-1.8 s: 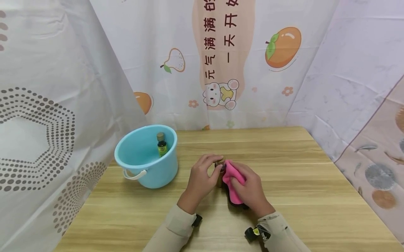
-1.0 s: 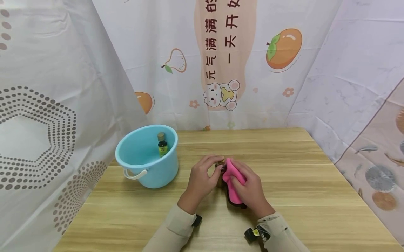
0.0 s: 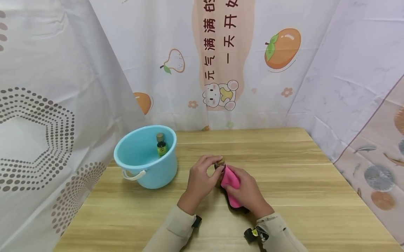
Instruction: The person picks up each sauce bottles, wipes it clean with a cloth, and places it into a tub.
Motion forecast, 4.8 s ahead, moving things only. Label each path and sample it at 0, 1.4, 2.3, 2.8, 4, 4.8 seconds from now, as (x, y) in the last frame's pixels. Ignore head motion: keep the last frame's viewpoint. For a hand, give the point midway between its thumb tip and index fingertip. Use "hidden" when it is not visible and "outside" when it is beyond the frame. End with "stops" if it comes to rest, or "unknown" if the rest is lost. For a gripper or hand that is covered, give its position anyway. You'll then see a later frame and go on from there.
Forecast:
right hand: (224, 177) (228, 170) (225, 175) (228, 170) (225, 176) (227, 170)

